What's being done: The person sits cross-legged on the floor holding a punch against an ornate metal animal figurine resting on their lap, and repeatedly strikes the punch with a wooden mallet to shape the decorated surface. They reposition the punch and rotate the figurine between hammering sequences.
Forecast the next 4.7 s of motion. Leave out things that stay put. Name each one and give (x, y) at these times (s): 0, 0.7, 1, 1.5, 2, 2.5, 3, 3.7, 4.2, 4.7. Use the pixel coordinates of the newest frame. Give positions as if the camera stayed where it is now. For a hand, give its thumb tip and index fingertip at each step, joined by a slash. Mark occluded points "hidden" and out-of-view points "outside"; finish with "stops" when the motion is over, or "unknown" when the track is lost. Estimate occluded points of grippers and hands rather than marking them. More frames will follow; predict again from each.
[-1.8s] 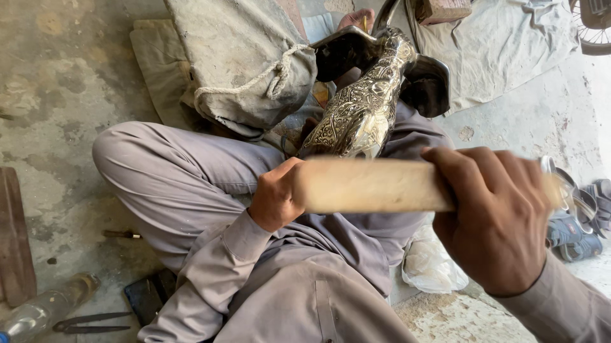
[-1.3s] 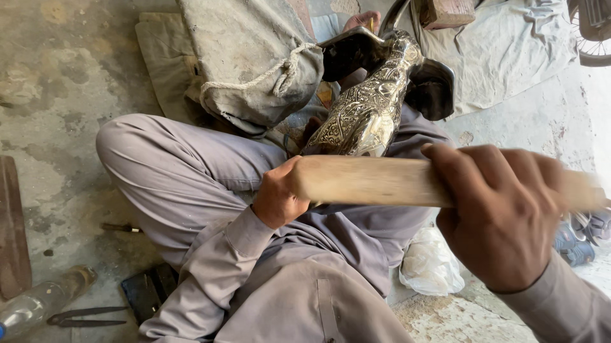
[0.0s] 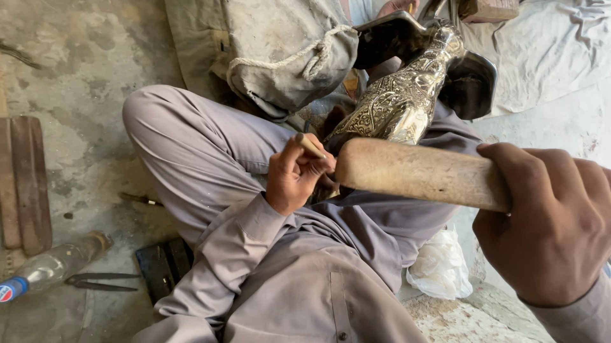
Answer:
flat wooden mallet: (473, 181) (433, 176) (444, 166) (498, 136) (490, 127) (496, 111) (501, 129) (527, 104) (495, 125) (467, 124)
small steel punch: (315, 151) (333, 145) (340, 142) (355, 137) (360, 144) (362, 141) (365, 140) (372, 135) (344, 146) (347, 152)
left hand: (334, 164)/(324, 156) (332, 178)/(334, 162) (334, 176)/(332, 159) (365, 151)/(352, 139) (372, 154)/(357, 139) (372, 155)/(364, 136) (370, 156)/(363, 138) (380, 156)/(373, 130) (360, 157)/(348, 148) (358, 160)/(348, 152)
right hand: (489, 179)/(486, 152) (444, 166)/(442, 140) (445, 153)/(447, 138) (512, 140)/(509, 124) (511, 132)/(508, 93) (516, 144)/(517, 93) (527, 151)/(524, 97) (514, 156)/(527, 110) (513, 128)/(506, 102) (487, 132)/(477, 94)

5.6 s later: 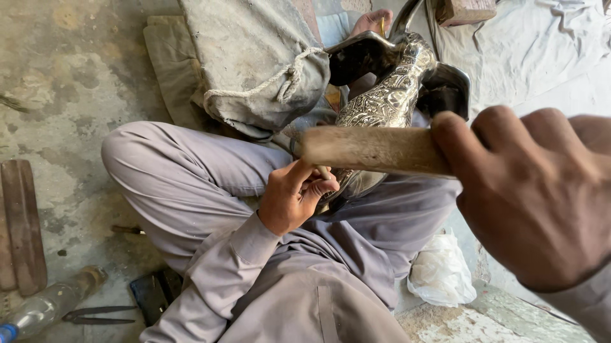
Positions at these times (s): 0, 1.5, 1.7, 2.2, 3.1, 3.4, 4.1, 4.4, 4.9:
flat wooden mallet: (444, 152) (461, 136) (461, 136) (427, 150) (409, 154) (425, 158) (462, 138) (428, 127) (438, 139)
small steel punch: (325, 173) (310, 157) (314, 171) (319, 178) (322, 180) (323, 181) (322, 155) (323, 161) (327, 166)
left hand: (333, 183)/(326, 175) (332, 173)/(318, 165) (333, 181)/(318, 174) (331, 185)/(320, 178) (326, 186)/(323, 175) (330, 186)/(324, 177) (336, 171)/(325, 159) (335, 174)/(326, 160) (336, 178)/(323, 168)
right hand: (453, 161)/(450, 121) (492, 158)/(476, 121) (480, 143)/(474, 125) (441, 145)/(423, 118) (441, 169)/(433, 124) (443, 166)/(435, 130) (491, 157)/(472, 125) (465, 129)/(449, 93) (469, 152)/(447, 110)

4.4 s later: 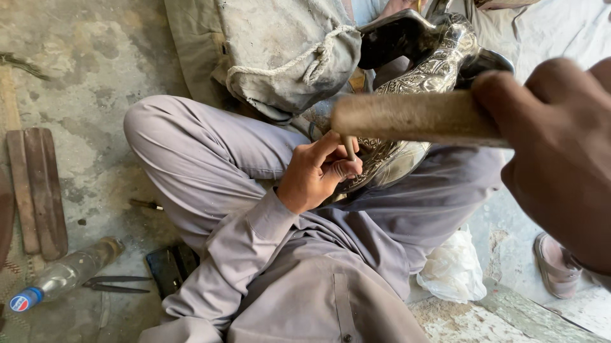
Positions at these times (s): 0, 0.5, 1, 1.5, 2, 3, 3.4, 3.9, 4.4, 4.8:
flat wooden mallet: (473, 118) (480, 132) (496, 129) (449, 155) (468, 160) (490, 140) (483, 166) (510, 172) (514, 143) (539, 150)
small steel punch: (349, 149) (354, 154) (339, 169) (343, 170) (346, 171) (339, 165) (328, 173) (350, 115) (391, 140) (400, 146)
left hand: (361, 163)/(352, 147) (362, 167)/(349, 155) (354, 178)/(343, 163) (351, 178)/(347, 171) (349, 181)/(348, 168) (353, 179)/(343, 172) (341, 177)/(335, 172) (363, 139)/(357, 121) (382, 164)/(395, 128) (386, 169)/(404, 131)
right hand: (514, 123)/(503, 82) (513, 149)/(495, 101) (509, 139)/(498, 101) (476, 160)/(472, 120) (493, 179)/(482, 136) (514, 152)/(514, 132) (506, 166)/(496, 147) (484, 198)/(516, 164) (545, 156)/(534, 124) (524, 181)/(534, 151)

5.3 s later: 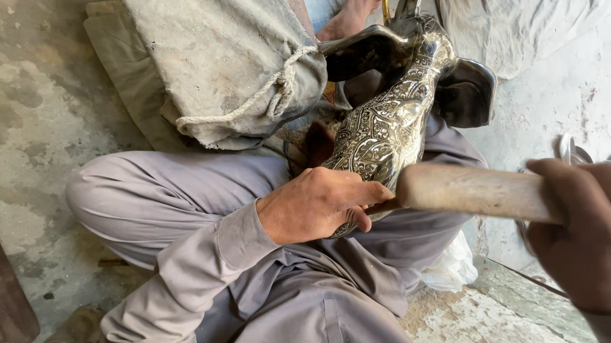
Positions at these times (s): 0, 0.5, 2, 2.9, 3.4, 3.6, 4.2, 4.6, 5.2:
flat wooden mallet: (516, 195) (568, 196) (557, 190) (528, 218) (559, 222) (527, 199) (571, 159) (571, 174) (545, 184)
small steel punch: (384, 206) (387, 199) (383, 200) (375, 201) (380, 189) (385, 198) (375, 193) stops
left hand: (370, 221)/(396, 191) (369, 214)/(391, 187) (373, 215)/(391, 190) (366, 208)/(386, 192) (372, 210)/(381, 187) (377, 210)/(386, 185) (377, 211)/(377, 187) stops
right hand: (530, 197)/(546, 171) (539, 198)/(543, 180) (524, 198)/(536, 183) (532, 212)/(538, 193) (529, 229)/(549, 204) (551, 219)/(556, 185) (526, 189)/(532, 162) (556, 194)/(570, 155) (558, 196)/(562, 158)

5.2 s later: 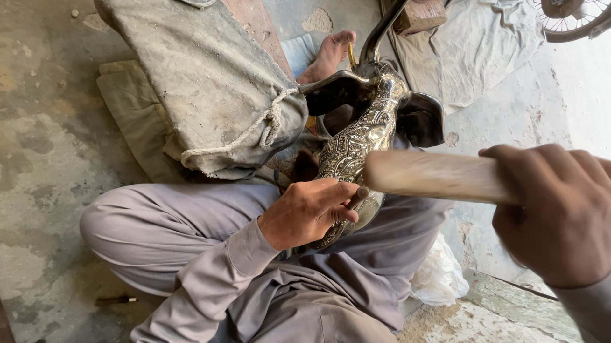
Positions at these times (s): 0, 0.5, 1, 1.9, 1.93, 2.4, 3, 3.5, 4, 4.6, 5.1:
flat wooden mallet: (487, 180) (496, 182) (505, 187) (484, 156) (483, 151) (454, 118) (427, 162) (437, 157) (453, 161) (471, 172) (530, 125)
small steel punch: (356, 199) (354, 200) (352, 202) (341, 188) (344, 188) (352, 191) (350, 194) (349, 194) (350, 192) (354, 189) (363, 171)
left hand: (359, 215)/(358, 193) (356, 214)/(359, 192) (353, 214)/(358, 193) (350, 206)/(347, 183) (352, 207)/(350, 185) (358, 211)/(355, 188) (356, 214)/(350, 197) (355, 213)/(350, 195) (355, 212)/(355, 189) (359, 207)/(355, 183) (363, 200)/(366, 176)
right hand: (499, 189)/(494, 158) (496, 191)/(501, 167) (506, 202)/(501, 161) (484, 181)/(495, 177) (482, 176)/(492, 171) (438, 181)/(460, 151) (450, 182)/(451, 145) (450, 182)/(461, 148) (473, 186)/(477, 158) (497, 187)/(495, 164) (514, 192)/(515, 165)

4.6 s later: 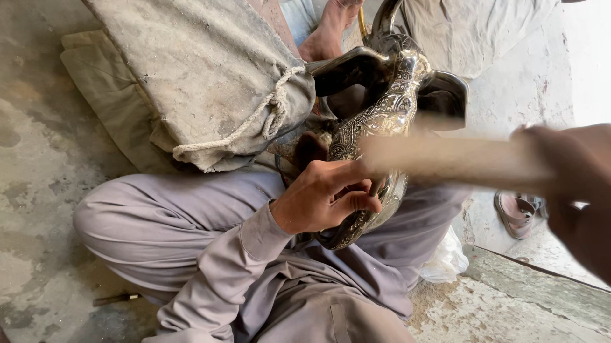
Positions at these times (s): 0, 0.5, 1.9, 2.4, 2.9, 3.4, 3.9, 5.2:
flat wooden mallet: (496, 162) (566, 108) (553, 125) (578, 106) (574, 110) (570, 114) (513, 200) (494, 192)
small steel punch: (375, 188) (387, 169) (391, 182) (392, 179) (392, 175) (393, 173) (385, 177) (375, 204)
left hand: (380, 208)/(376, 181) (387, 202)/(389, 174) (387, 210)/(396, 178) (388, 210)/(398, 177) (386, 206)/(393, 176) (388, 204)/(395, 176) (390, 194)/(390, 170) (378, 217)/(375, 190)
right hand: (525, 179)/(525, 154) (539, 181)/(543, 153) (539, 182)/(548, 154) (533, 186)/(546, 158) (534, 185)/(549, 159) (531, 197)/(550, 172) (538, 204)/(525, 211) (515, 200)/(523, 168)

